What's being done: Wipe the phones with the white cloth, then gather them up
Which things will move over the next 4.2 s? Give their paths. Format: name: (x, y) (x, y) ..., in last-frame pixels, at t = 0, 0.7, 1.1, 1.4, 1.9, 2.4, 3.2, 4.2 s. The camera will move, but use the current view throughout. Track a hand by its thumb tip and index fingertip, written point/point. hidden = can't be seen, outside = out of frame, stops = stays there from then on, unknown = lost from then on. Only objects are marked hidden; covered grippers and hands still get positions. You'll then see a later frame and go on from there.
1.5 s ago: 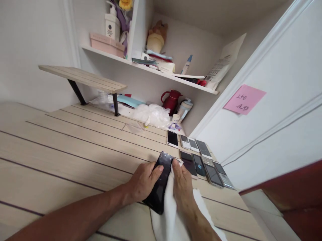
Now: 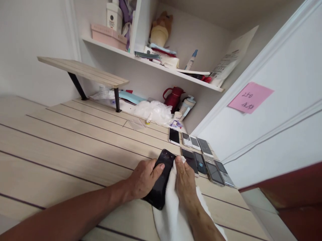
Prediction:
black smartphone: (160, 179) (154, 153) (153, 159) (155, 160) (153, 163) (154, 170) (157, 173) (159, 179)
white cloth: hidden (167, 207) (172, 208) (172, 207) (170, 206) (171, 205) (173, 208) (176, 204)
left hand: (164, 165)/(160, 174) (150, 143)/(150, 155) (154, 154)/(147, 131) (151, 165)/(161, 148) (151, 170)/(154, 152) (151, 172)/(155, 157) (156, 179)/(157, 161) (158, 188)/(161, 165)

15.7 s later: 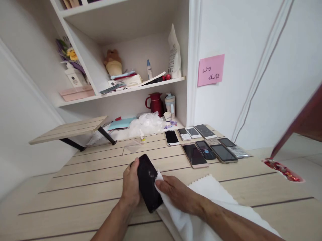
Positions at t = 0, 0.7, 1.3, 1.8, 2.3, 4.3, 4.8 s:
black smartphone: (149, 183) (154, 167) (155, 181) (157, 182) (157, 181) (161, 188) (164, 184)
white cloth: hidden (203, 210) (193, 213) (192, 211) (190, 211) hidden hidden
left hand: (142, 161)/(144, 166) (141, 169)/(141, 154) (152, 184)/(151, 168) (156, 187)/(153, 170) (157, 186)/(152, 169) (159, 179)/(161, 179) (159, 176)/(159, 182)

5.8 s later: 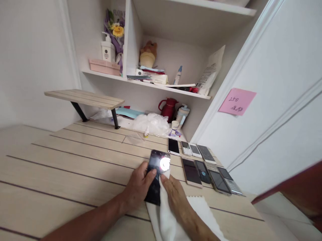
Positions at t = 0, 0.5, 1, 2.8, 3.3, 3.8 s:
black smartphone: (156, 176) (153, 170) (154, 172) (148, 176) (149, 170) (154, 175)
left hand: (155, 171)/(151, 177) (152, 166)/(150, 173) (151, 165)/(149, 171) (144, 155)/(145, 161) (137, 149)/(139, 159) (153, 189)/(151, 155)
right hand: (163, 175)/(156, 178) (159, 179)/(150, 180) (157, 181)/(150, 185) unknown

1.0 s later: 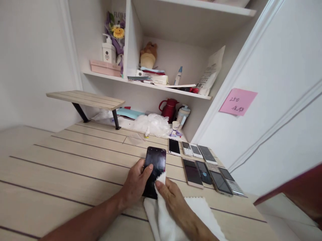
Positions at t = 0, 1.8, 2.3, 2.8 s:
black smartphone: (154, 172) (149, 177) (150, 171) (155, 176)
left hand: (152, 165)/(150, 171) (145, 155)/(145, 161) (138, 150)/(139, 159) (153, 189)/(152, 155)

